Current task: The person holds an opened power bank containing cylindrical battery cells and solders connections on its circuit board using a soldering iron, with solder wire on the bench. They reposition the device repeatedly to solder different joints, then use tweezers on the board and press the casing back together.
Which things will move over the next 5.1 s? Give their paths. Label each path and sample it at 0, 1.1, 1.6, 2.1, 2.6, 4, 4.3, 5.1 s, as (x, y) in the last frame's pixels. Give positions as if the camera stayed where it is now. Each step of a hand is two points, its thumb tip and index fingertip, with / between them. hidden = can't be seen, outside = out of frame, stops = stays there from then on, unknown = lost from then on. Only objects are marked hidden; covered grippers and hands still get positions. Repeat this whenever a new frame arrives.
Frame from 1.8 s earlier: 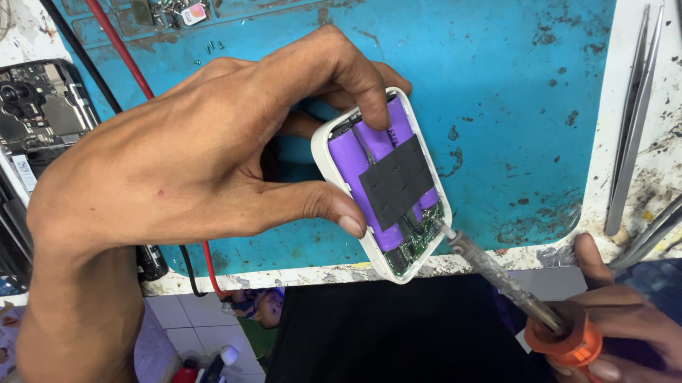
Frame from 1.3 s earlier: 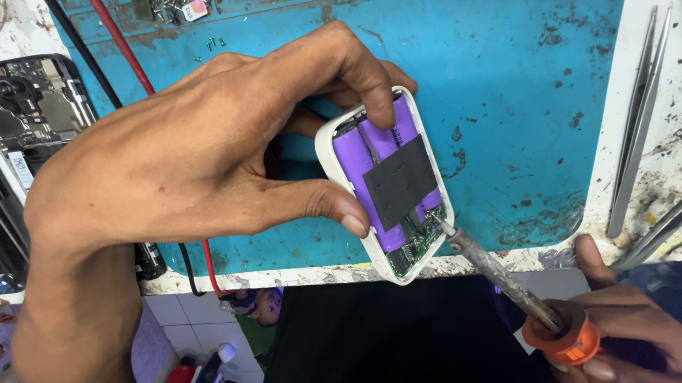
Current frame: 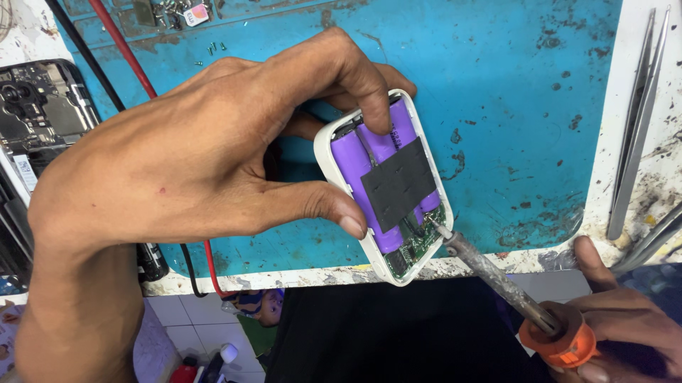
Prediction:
opened white power bank with purple cells: (388, 185) (395, 197) (396, 200) (397, 201) (396, 203) (393, 205) (392, 203) (347, 193)
soldering iron with orange handle: (532, 310) (531, 311) (534, 311) (531, 311) (533, 312) (529, 314) (529, 314) (586, 294)
left hand: (361, 232)/(378, 116) (373, 234)/(387, 130) (372, 239)/(387, 134) (370, 239)/(385, 138) (370, 236)/(385, 134) (366, 237)/(376, 143) (365, 236)/(377, 141) (314, 227)/(358, 117)
right hand: (575, 355)/(552, 331) (574, 354)/(550, 333) (576, 352)/(551, 329) (569, 350)/(554, 333) (572, 337)/(566, 318) (560, 352)/(554, 332) (567, 352)/(555, 333) (578, 344)/(557, 327)

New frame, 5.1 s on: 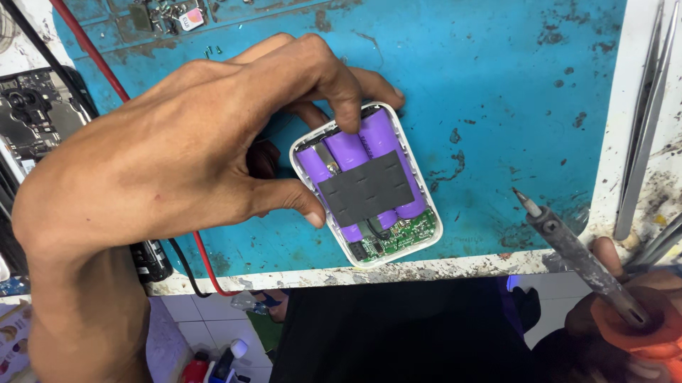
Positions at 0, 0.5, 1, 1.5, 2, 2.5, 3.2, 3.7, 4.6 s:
opened white power bank with purple cells: (365, 184) (333, 124) (319, 158) (357, 192) stops
soldering iron with orange handle: (617, 295) (590, 253) (522, 249) (504, 284) (508, 293) stops
left hand: (328, 222)/(379, 96) (293, 178)/(354, 43) (326, 195)/(291, 100) (384, 203)/(330, 142) (333, 185)/(324, 156) (387, 207)/(324, 157) stops
right hand: (609, 349)/(584, 330) (596, 311)/(566, 297) (556, 290)/(524, 277) (559, 307)/(526, 296) (554, 306)/(522, 304) (554, 309)/(523, 308) (559, 313)/(526, 313) (558, 316)/(527, 317) (562, 316)/(531, 319)

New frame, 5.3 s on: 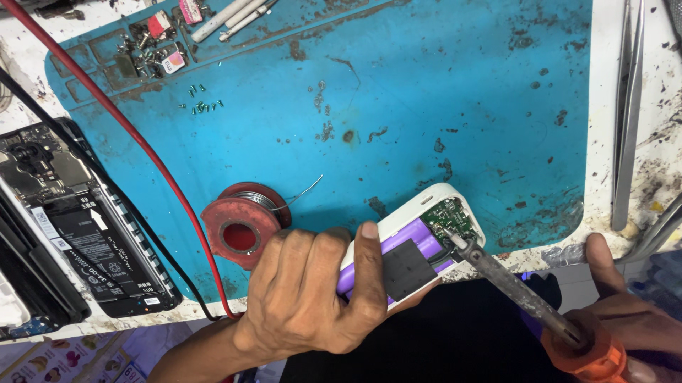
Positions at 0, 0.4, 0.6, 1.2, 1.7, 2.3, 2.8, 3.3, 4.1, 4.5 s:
opened white power bank with purple cells: (397, 261) (397, 260) (397, 261) (397, 261) (400, 259) (401, 277) stops
soldering iron with orange handle: (553, 318) (551, 316) (553, 317) (557, 323) (548, 319) (544, 324) (543, 327) (541, 328) (545, 331) (539, 325)
left hand: (432, 263)/(369, 229) (432, 266)/(369, 229) (432, 265)/(369, 230) (431, 265)/(371, 231) (420, 267)/(359, 218) (444, 304)/(345, 285) (431, 306)/(353, 281) (429, 305)/(355, 282) (431, 302)/(347, 288) (431, 300)/(348, 289)
right hand: (611, 339)/(580, 342) (611, 339)/(578, 341) (610, 339)/(578, 340) (609, 339)/(575, 339) (609, 340)/(575, 339) (605, 339)/(570, 337) (603, 338)/(571, 335) (602, 337)/(569, 333) (600, 337)/(568, 330) (599, 335)/(566, 328)

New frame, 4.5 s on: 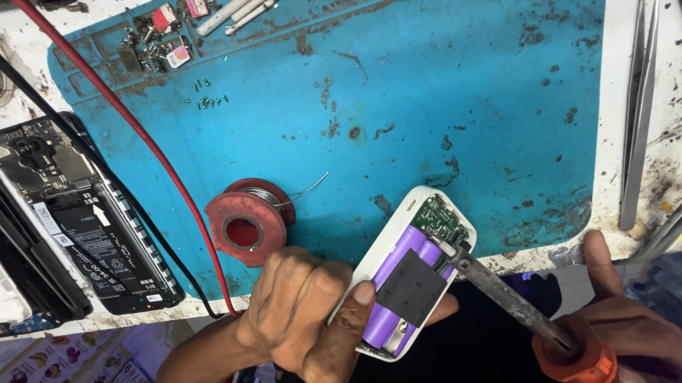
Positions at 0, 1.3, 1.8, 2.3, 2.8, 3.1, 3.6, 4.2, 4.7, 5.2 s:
opened white power bank with purple cells: (405, 276) (405, 276) (406, 276) (406, 276) (405, 275) (405, 274) (405, 276) (402, 269) (400, 269) (379, 247)
soldering iron with orange handle: (543, 324) (544, 327) (544, 327) (548, 328) (544, 326) (542, 324) (551, 326) (599, 309) (639, 267) (639, 279)
left hand: (437, 299)/(355, 288) (437, 297)/(352, 293) (443, 300)/(352, 293) (435, 296)/(353, 288) (436, 294)/(352, 291) (444, 296)/(354, 291) (444, 298)/(352, 291) (454, 313)/(333, 259) (449, 313)/(341, 217) (403, 306)/(388, 165)
right hand: (604, 335)/(570, 327) (601, 332)/(571, 323) (599, 331)/(571, 322) (598, 331)/(571, 320) (597, 330)/(572, 319) (597, 331)/(572, 319) (598, 331)/(575, 317) (596, 333)/(576, 317) (596, 336)/(578, 319) (603, 329)/(589, 313)

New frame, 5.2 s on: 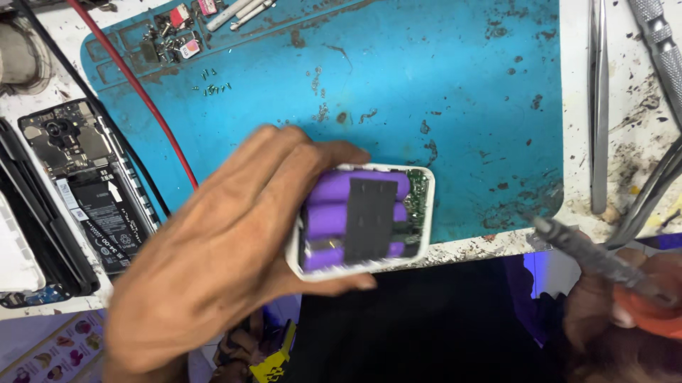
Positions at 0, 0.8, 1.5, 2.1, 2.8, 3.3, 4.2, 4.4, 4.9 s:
opened white power bank with purple cells: (362, 220) (350, 168) (354, 162) (356, 165) stops
soldering iron with orange handle: (634, 279) (567, 298) (554, 301) (545, 296) stops
left hand: (385, 278)/(371, 144) (312, 215)/(369, 106) (295, 189)/(386, 104) (301, 202)/(385, 95) stops
right hand: (599, 330)/(585, 314) (635, 339)/(606, 312) (594, 326)/(600, 318) (591, 325)/(590, 305) (602, 324)/(588, 302) (603, 326)/(587, 305) (593, 329)/(574, 305) (599, 326)/(588, 309) (603, 321)/(584, 300)

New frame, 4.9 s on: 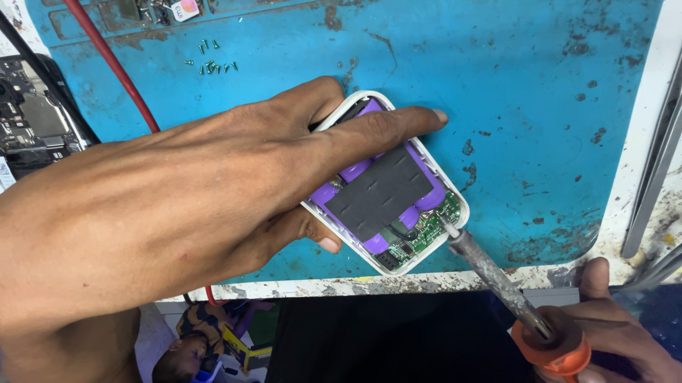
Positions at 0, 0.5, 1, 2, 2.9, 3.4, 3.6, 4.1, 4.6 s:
opened white power bank with purple cells: (378, 186) (378, 186) (378, 187) (376, 214) (398, 271) (404, 272) stops
soldering iron with orange handle: (527, 314) (522, 313) (520, 316) (569, 322) (532, 328) stops
left hand: (299, 221)/(427, 108) (290, 222)/(422, 110) (286, 220)/(420, 109) (337, 257)/(402, 127) (417, 306)/(332, 256) (423, 291)/(350, 254) (410, 294)/(363, 247) (417, 292)/(355, 248) (394, 291)/(357, 247)
right hand: (581, 345)/(564, 321) (580, 349)/(564, 328) (574, 348)/(560, 330) (598, 358)/(559, 322) (590, 364)/(549, 331) (590, 365)/(551, 335) stops

